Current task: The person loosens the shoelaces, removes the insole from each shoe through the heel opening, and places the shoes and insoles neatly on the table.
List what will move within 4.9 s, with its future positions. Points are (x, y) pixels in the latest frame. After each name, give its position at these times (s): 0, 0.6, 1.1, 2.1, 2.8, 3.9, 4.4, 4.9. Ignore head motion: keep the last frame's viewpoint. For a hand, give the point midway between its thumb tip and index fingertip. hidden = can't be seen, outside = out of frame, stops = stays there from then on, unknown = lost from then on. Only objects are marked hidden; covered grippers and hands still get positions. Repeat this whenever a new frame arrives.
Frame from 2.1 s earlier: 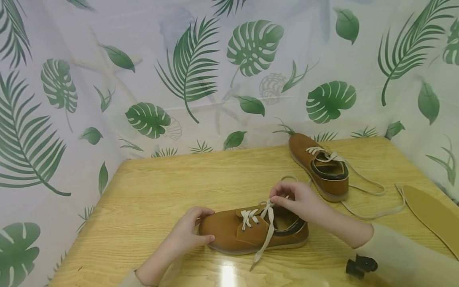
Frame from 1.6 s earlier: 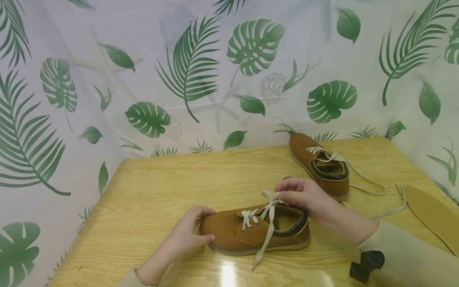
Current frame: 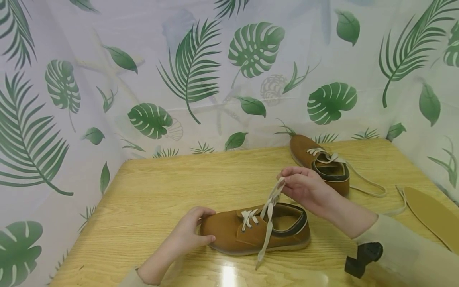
cream shoelace: (271, 204) (273, 205) (275, 208) (275, 203) (277, 202) (280, 204) (281, 201) (282, 200)
right hand: (286, 177) (285, 181) (282, 187) (285, 183) (292, 172) (294, 172) (309, 160) (318, 155)

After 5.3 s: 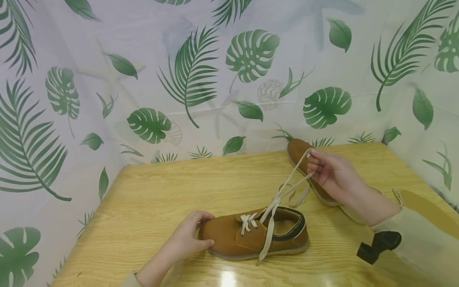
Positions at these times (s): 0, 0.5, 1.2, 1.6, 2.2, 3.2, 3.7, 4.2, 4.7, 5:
cream shoelace: (278, 199) (278, 194) (278, 190) (277, 183) (279, 180) (282, 186) (282, 191) (279, 194) (276, 196) (276, 196)
right hand: (310, 152) (312, 138) (313, 122) (305, 112) (305, 107) (292, 117) (285, 138) (287, 155) (293, 153) (292, 156)

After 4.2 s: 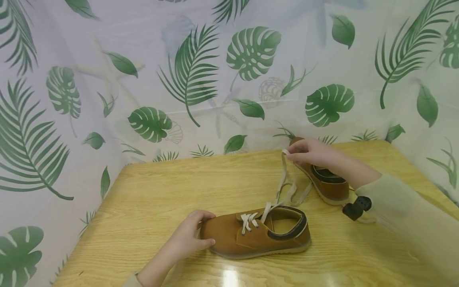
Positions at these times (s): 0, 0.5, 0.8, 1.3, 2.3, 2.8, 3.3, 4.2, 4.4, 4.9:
right hand: (288, 154) (294, 152) (293, 155) (288, 175) (285, 205) (285, 215) (285, 216) (282, 220) (280, 220) (277, 219)

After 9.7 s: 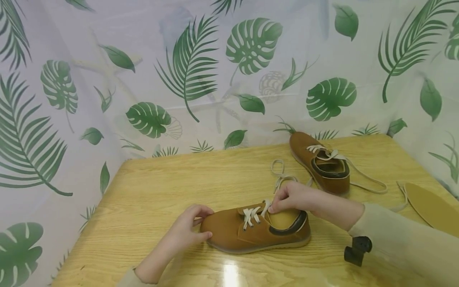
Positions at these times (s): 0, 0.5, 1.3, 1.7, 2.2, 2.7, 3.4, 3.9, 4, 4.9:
tan insole: (283, 218) (283, 218) (283, 218) (283, 218) (284, 219) (285, 218) (292, 212) (294, 211) (295, 212) (298, 210)
right hand: (275, 207) (274, 204) (275, 203) (280, 204) (283, 205) (283, 201) (295, 193) (300, 193) (300, 193) (306, 191)

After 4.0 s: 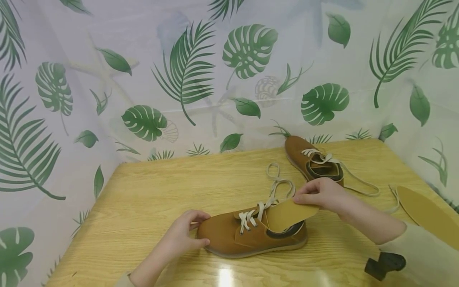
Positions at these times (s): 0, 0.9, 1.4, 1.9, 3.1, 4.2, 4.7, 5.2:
tan insole: (290, 214) (294, 213) (297, 212) (300, 212) (308, 211) (314, 209) (317, 209) hidden
right hand: (296, 195) (301, 193) (305, 192) (309, 191) (322, 191) (331, 189) (336, 188) unknown

